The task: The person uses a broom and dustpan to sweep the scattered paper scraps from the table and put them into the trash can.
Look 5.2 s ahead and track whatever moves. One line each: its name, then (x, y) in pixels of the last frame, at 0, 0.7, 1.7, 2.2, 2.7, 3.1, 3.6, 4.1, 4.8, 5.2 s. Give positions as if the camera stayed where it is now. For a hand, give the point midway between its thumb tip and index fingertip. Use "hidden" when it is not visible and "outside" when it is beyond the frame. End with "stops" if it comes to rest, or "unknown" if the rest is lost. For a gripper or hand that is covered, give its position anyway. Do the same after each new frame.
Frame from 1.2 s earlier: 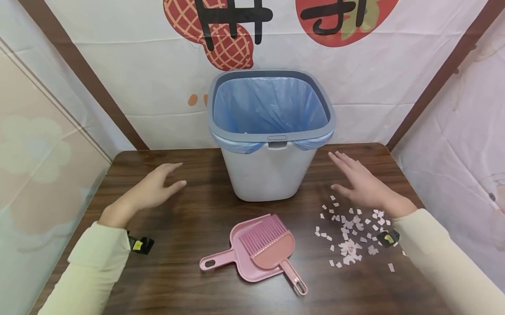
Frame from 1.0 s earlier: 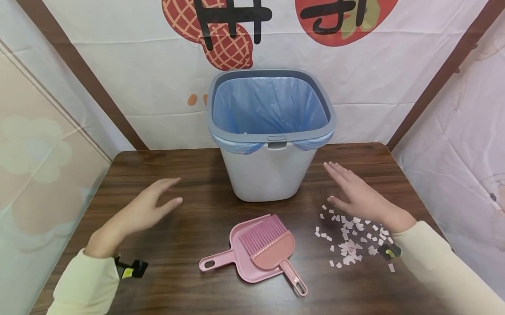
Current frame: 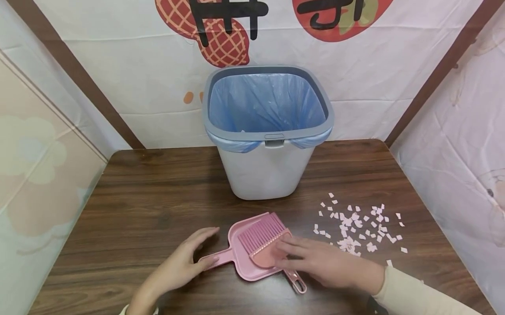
pink hand brush: (269, 244) (269, 244) (268, 242) (268, 239) (267, 234) (265, 231) (267, 224) (308, 196) (326, 184) (326, 185)
left hand: (210, 241) (216, 254) (218, 255) (218, 256) (219, 254) (218, 254) (218, 254) (216, 251) stops
right hand: (279, 263) (276, 280) (275, 282) (271, 270) (268, 253) (265, 243) (273, 224) (310, 192) (327, 182) (325, 184)

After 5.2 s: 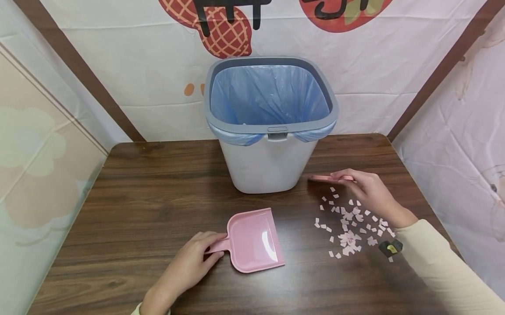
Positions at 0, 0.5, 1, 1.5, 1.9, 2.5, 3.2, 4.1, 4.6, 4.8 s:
pink hand brush: (327, 180) (326, 186) (327, 200) (327, 211) (333, 218) (336, 251) (327, 230) (340, 202) (344, 214) (341, 219)
bunch of paper scraps: (335, 222) (335, 222) (336, 224) (335, 227) (341, 238) (325, 225) hidden (329, 226) stops
right hand: (327, 179) (327, 184) (327, 195) (325, 202) (333, 206) (328, 229) (319, 213) (339, 188) (338, 200) (331, 207)

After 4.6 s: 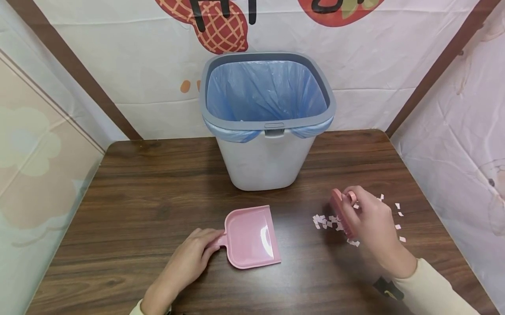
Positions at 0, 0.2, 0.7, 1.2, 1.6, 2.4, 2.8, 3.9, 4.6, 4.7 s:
pink hand brush: (342, 211) (339, 216) (321, 216) (329, 203) (322, 209) (321, 211) (307, 197) (319, 226) (316, 221) (315, 216)
bunch of paper scraps: (327, 222) (325, 222) (309, 224) (310, 224) (310, 224) (308, 225) (302, 221) stops
right hand: (336, 197) (329, 203) (315, 202) (323, 190) (317, 191) (313, 193) (305, 195) (314, 213) (310, 206) (312, 200)

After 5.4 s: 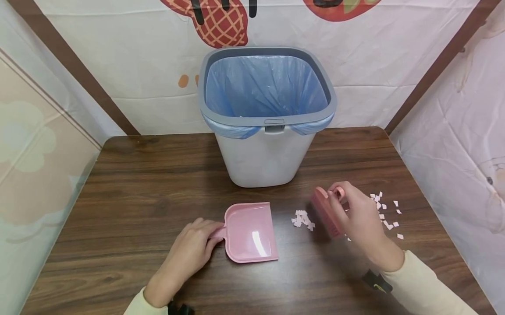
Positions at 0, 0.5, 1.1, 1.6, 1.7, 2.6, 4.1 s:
pink hand brush: (327, 211) (320, 215) (307, 215) (290, 218) (287, 219) (273, 224) (290, 216)
bunch of paper scraps: (303, 220) (303, 220) (296, 220) (284, 222) (280, 223) (254, 228) (254, 233)
right hand: (321, 193) (312, 198) (298, 201) (278, 203) (276, 203) (264, 205) (282, 198)

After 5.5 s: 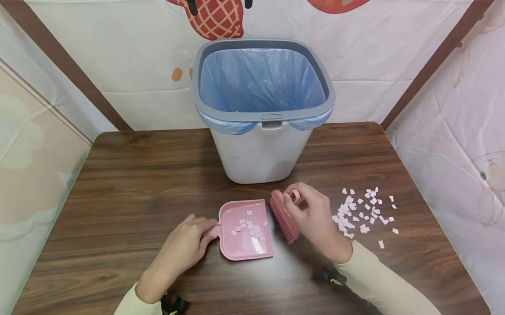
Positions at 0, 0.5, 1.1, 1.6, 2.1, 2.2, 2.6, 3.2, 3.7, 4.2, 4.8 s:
pink dustpan: (241, 230) (241, 230) (241, 230) (242, 228) (237, 229) (233, 227) (216, 222) (174, 204) (146, 186) (121, 160) (102, 115)
pink hand brush: (285, 214) (302, 214) (329, 212) (339, 212) stops
bunch of paper scraps: (250, 229) (250, 229) (250, 228) (250, 226) (247, 228) (243, 226) (228, 219) (187, 201) (161, 183) (139, 156) (125, 114)
left hand: (209, 228) (209, 228) (207, 228) (208, 228) (204, 228) (198, 227) (179, 224) (133, 214) (101, 199) (75, 170) (43, 122)
right hand: (276, 195) (297, 193) (331, 190) (341, 188) stops

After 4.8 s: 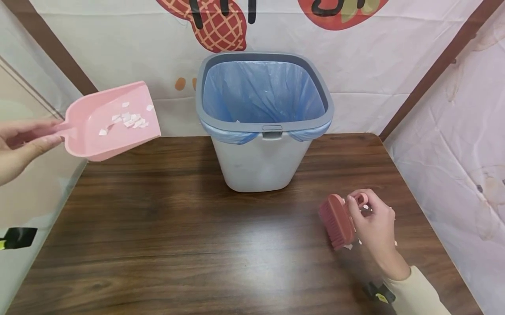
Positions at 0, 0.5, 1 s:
pink dustpan: (107, 122) (119, 74) (170, 60)
bunch of paper scraps: (129, 121) (143, 75) (191, 65)
left hand: (50, 127) (59, 74) (109, 55)

